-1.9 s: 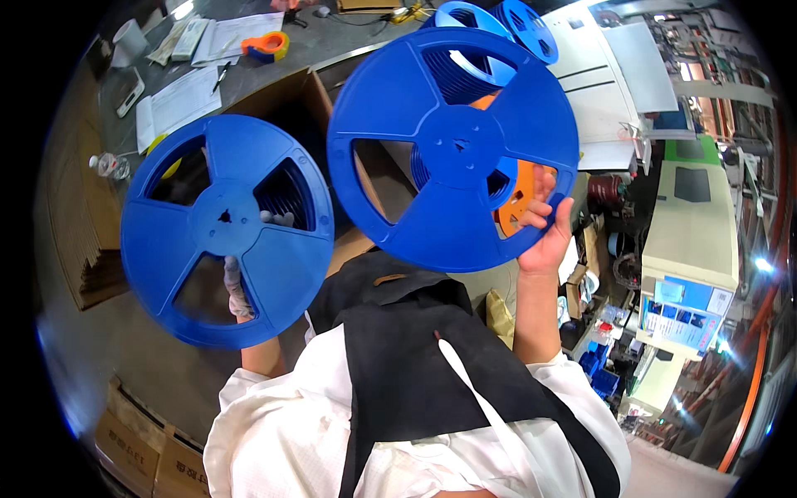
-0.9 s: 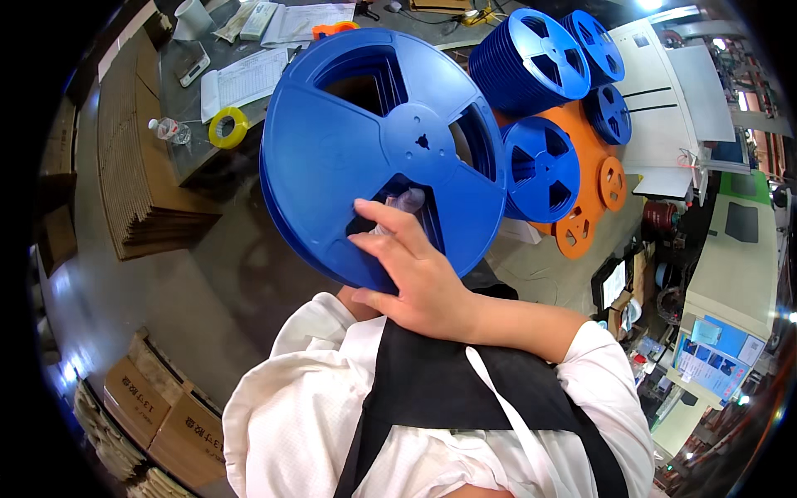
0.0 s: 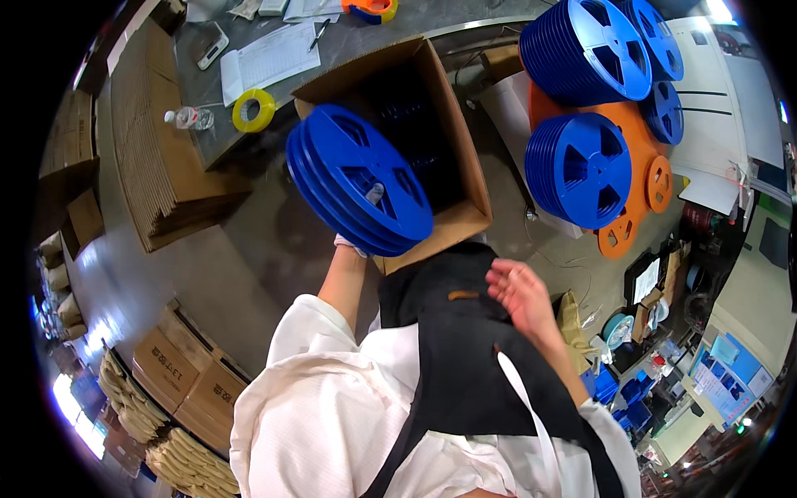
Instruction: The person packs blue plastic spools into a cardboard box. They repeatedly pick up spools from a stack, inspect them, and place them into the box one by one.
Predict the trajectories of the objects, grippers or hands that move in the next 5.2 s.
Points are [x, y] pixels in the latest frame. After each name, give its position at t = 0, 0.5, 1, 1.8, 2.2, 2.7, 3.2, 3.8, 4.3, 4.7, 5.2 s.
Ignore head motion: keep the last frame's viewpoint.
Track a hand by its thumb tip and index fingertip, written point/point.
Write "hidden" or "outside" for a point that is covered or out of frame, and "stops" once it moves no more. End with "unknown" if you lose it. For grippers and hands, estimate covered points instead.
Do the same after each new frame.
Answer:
small bunch of blue spools: [356, 182] [363, 144] [390, 142] hidden hidden hidden hidden hidden hidden hidden hidden
blue plastic spool: [370, 172] [376, 138] [404, 138] hidden hidden hidden hidden hidden hidden hidden hidden
stack of blue spools: [578, 171] [578, 171] [578, 171] [587, 169] [598, 183] [573, 244] [551, 257] [554, 228] [544, 226] [555, 244] [558, 233]
blue plastic spool: [595, 169] [595, 169] [595, 169] [593, 168] [614, 185] [576, 255] [536, 272] [539, 227] [524, 222] [507, 232] [377, 177]
left hand: [379, 188]/[366, 170] [373, 151]/[372, 152] [369, 167]/[375, 170] [373, 301]/[371, 293] [391, 307]/[385, 296] [404, 264]/[386, 235] [477, 272]/[448, 241] [350, 232]/[335, 214] [428, 275]/[454, 262] [402, 287]/[419, 268] [351, 274]/[348, 250]
right hand: [513, 271]/[499, 264] [515, 292]/[504, 288] [521, 281]/[513, 275] [521, 154]/[530, 156] [552, 192]/[550, 189] [663, 315]/[648, 307] [646, 357]/[626, 347] [650, 348]/[626, 329] [647, 292]/[619, 276] [648, 275]/[608, 237] [645, 284]/[623, 260]

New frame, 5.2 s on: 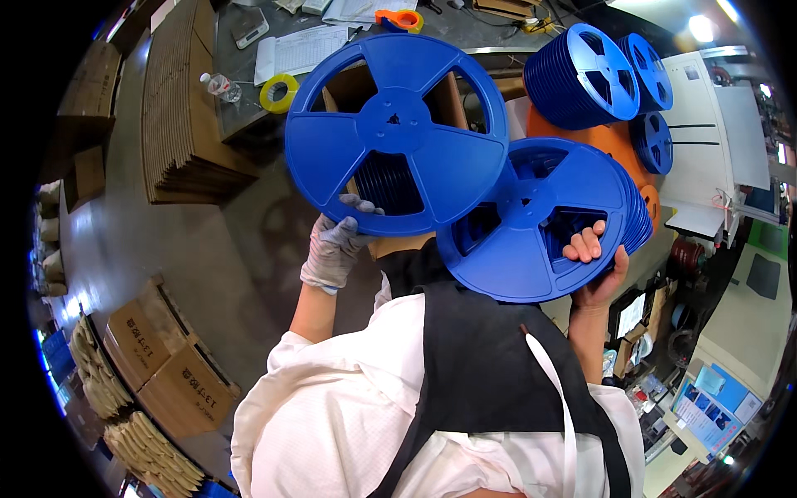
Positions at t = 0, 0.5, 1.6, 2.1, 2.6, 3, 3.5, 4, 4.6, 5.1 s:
stack of blue spools: [543, 218] [540, 218] [551, 224] [545, 216] [539, 207] [535, 198] stops
blue plastic spool: [395, 124] [385, 125] [369, 138] [370, 142] hidden hidden hidden hidden hidden hidden
blue plastic spool: [529, 207] [526, 207] [542, 210] [538, 203] [534, 196] [520, 194] [527, 188] [519, 182] [400, 132] [384, 139]
left hand: [353, 218]/[353, 199] [353, 213]/[353, 193] [374, 157]/[366, 158] [379, 165]/[369, 160] [429, 194]/[445, 166] [485, 165]/[483, 127] [421, 169]/[411, 145] [432, 221]/[454, 206] [373, 203]/[371, 193] [373, 195]/[370, 187]
right hand: [623, 249]/[601, 228] [620, 248]/[598, 229] [616, 264]/[600, 247] unknown

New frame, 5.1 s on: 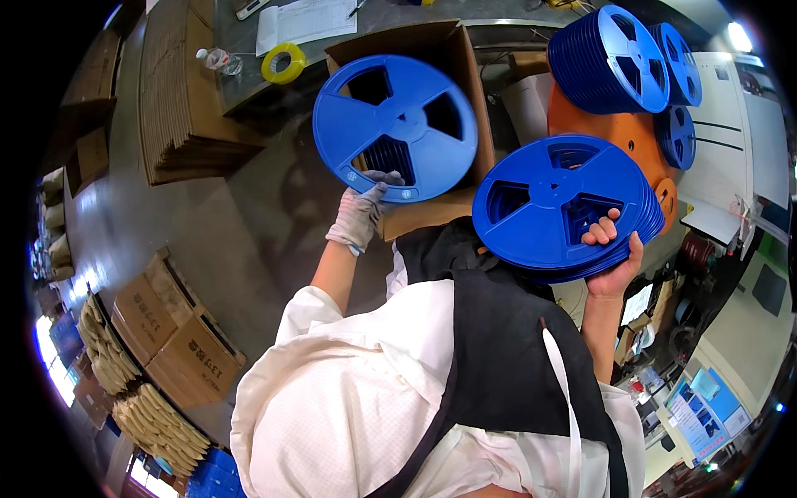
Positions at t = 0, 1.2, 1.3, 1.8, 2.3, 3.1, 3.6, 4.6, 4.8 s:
stack of blue spools: [567, 205] [569, 187] [566, 181] [553, 183] [548, 186] [550, 200] [553, 200] [571, 202] [569, 189]
blue plastic spool: [398, 123] [394, 100] hidden hidden hidden hidden hidden hidden hidden
blue plastic spool: [555, 190] [566, 175] [566, 171] [536, 172] [540, 167] [414, 94] [359, 124] [378, 113] hidden
blue plastic spool: hidden hidden hidden hidden hidden [541, 184] [543, 184] [566, 191] [569, 183]
left hand: [385, 185]/[382, 176] [410, 129]/[393, 109] [422, 116]/[411, 98] [488, 144]/[479, 116] [450, 195]/[473, 181] [377, 175]/[381, 155] [374, 164]/[371, 157] [402, 161]/[393, 138] [433, 144]/[424, 115]
right hand: [637, 235]/[614, 211] [648, 258]/[632, 241] [652, 260]/[635, 245] [638, 266]/[615, 249] [649, 226]/[629, 211] [615, 211]/[597, 192] [612, 219]/[596, 202] [638, 254]/[623, 241] [659, 267]/[637, 257]

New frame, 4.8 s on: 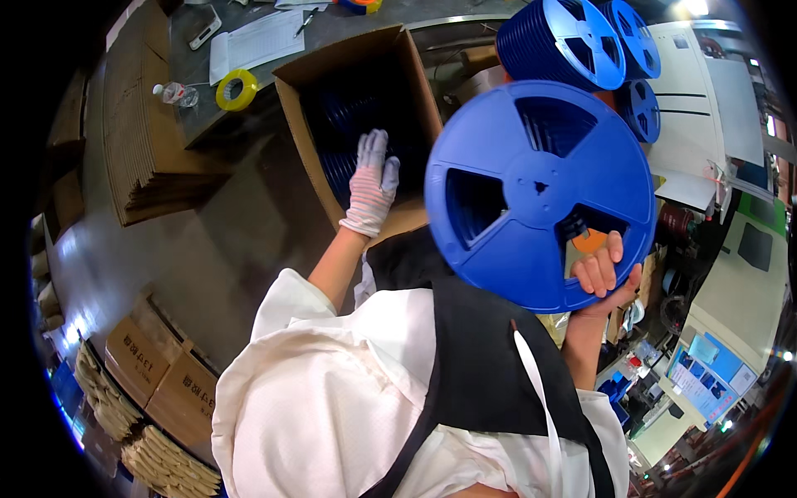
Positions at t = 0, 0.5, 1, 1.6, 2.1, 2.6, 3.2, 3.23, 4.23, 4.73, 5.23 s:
stack of blue spools: [540, 195] [515, 201] [519, 196] [529, 207] [524, 206] [528, 209] [529, 212] [530, 211] [525, 202] [515, 197] [513, 197]
blue plastic spool: [540, 189] [499, 194] [509, 180] [400, 117] [362, 143] [322, 151] [333, 139] [335, 140] hidden hidden hidden
blue plastic spool: hidden hidden hidden [518, 192] [514, 195] [518, 198] [519, 199] [520, 199] [512, 193] [498, 194] [500, 182]
left hand: [394, 161]/[381, 132] [454, 165]/[446, 130] [420, 214]/[443, 203] [356, 205]/[358, 187] [349, 197]/[346, 183] [331, 173]/[320, 169] [344, 158]/[333, 150] [343, 160]/[329, 150] [427, 166]/[417, 141] [455, 211]/[466, 161] [416, 230]/[435, 221]
right hand: [642, 266]/[619, 258] [618, 266]/[587, 262] [629, 214]/[599, 205] [607, 209]/[582, 197] [599, 214]/[577, 203] [599, 222]/[578, 210] [598, 230]/[579, 217] [599, 232]/[580, 220] [621, 266]/[593, 269] [621, 264]/[593, 267] [623, 221]/[595, 227]

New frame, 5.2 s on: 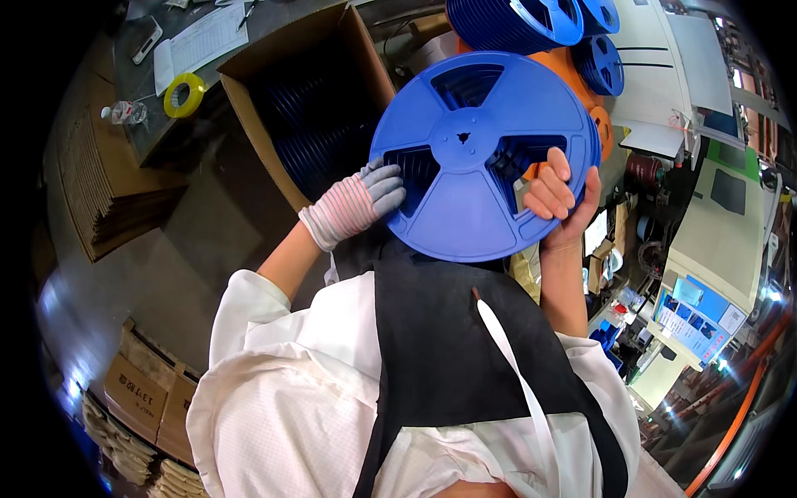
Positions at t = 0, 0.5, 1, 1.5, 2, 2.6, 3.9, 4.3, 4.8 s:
stack of blue spools: [481, 156] [515, 167] [511, 156] [504, 158] [506, 161] [511, 159] [480, 153] [517, 166] [506, 163]
blue plastic spool: [464, 142] [387, 100] [383, 96] [282, 149] [280, 132] [280, 123] hidden hidden hidden
blue plastic spool: hidden [505, 154] [501, 144] [489, 150] [491, 153] [498, 150] [472, 138] [401, 107] [373, 103]
left hand: [383, 205]/[401, 192] [345, 184]/[347, 168] [336, 180]/[337, 165] [301, 175]/[292, 171] [289, 149]/[279, 147] [313, 178]/[292, 167] [386, 206]/[400, 178] [363, 204]/[368, 182] [327, 190]/[331, 172]
right hand: [599, 168]/[570, 177] [563, 155]/[544, 147] [558, 157]/[540, 150] [558, 161]/[540, 155] [557, 170]/[540, 162] [586, 175]/[555, 174] [608, 172]/[574, 173] [583, 143]/[547, 134] [574, 155]/[545, 148]

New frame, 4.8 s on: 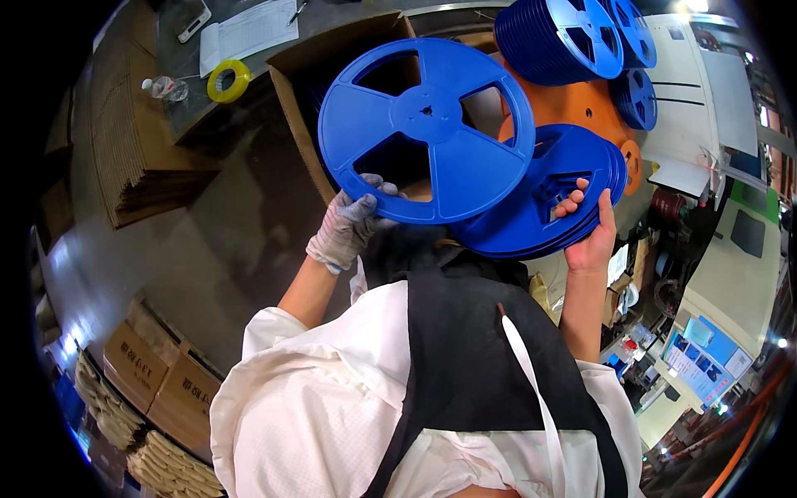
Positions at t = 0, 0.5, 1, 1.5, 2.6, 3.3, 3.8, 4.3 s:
stack of blue spools: [544, 192] [537, 193] [537, 197] [536, 200] [542, 209] [527, 173] [518, 179] [503, 163]
blue plastic spool: [426, 118] [368, 117] [392, 98] [343, 149] [319, 123] hidden hidden hidden
left hand: [373, 196]/[377, 179] [338, 198]/[337, 178] [344, 201]/[344, 179] [359, 200]/[354, 182] [326, 143]/[322, 134] [453, 135]/[428, 100] [397, 152]/[382, 132] [482, 179]/[453, 141]
right hand: [608, 191]/[582, 181] [603, 191]/[579, 182] [601, 198]/[578, 189] [599, 202]/[577, 194] [599, 217]/[579, 208] [633, 234]/[593, 229] [627, 234]/[592, 231] [542, 225]/[496, 193]

